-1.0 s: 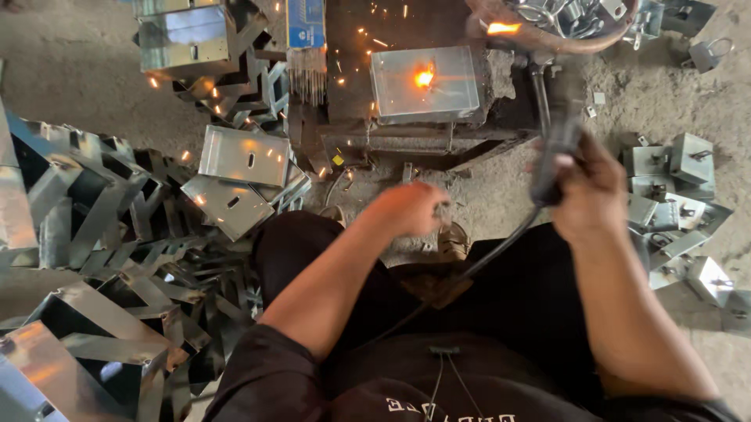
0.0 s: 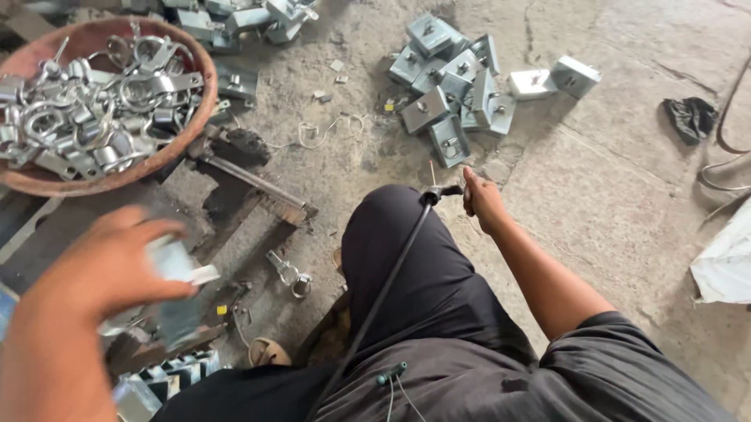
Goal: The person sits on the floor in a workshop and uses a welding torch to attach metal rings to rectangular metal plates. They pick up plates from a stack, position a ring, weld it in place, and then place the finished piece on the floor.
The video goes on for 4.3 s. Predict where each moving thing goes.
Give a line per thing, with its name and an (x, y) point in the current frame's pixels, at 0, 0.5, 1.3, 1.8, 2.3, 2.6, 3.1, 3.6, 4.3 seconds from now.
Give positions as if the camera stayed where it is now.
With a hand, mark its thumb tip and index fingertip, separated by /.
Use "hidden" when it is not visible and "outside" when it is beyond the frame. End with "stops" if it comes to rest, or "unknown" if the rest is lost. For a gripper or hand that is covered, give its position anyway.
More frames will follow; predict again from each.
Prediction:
black welding torch with cable: (445, 192) (428, 203) stops
rectangular metal plate with welded ring: (176, 287) (423, 114) stops
slotted rectangular metal plate: (138, 410) (138, 410) (138, 410) outside (95, 365) (170, 285) (151, 305) stops
metal ring with bracket: hidden hidden hidden hidden hidden hidden hidden (188, 242) (152, 276)
left hand: (183, 294)/(178, 231) (352, 237)/(331, 205) outside outside/(146, 415) (66, 410)/(38, 412) (208, 331)/(197, 307) (174, 172)/(148, 164) (152, 228)/(168, 228) (129, 261)/(129, 261)
right hand: (469, 169)/(470, 199) (462, 150)/(472, 173) (247, 199)/(258, 194) (231, 231)/(249, 224) (233, 234)/(236, 233) (229, 256)/(231, 246) (220, 248)/(218, 238) (221, 235)/(206, 228) (281, 198)/(272, 173)

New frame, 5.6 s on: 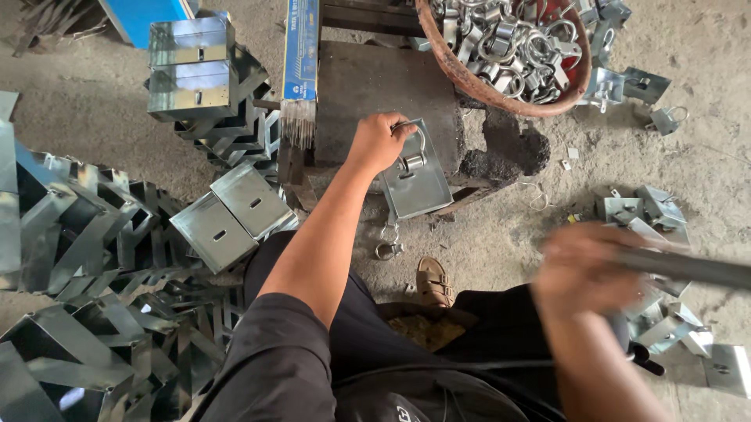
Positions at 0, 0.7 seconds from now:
metal hammer: (681, 267) (512, 170)
left hand: (414, 127)/(408, 127) (403, 139)/(400, 129)
right hand: (544, 227)/(554, 213) (520, 206)/(526, 193)

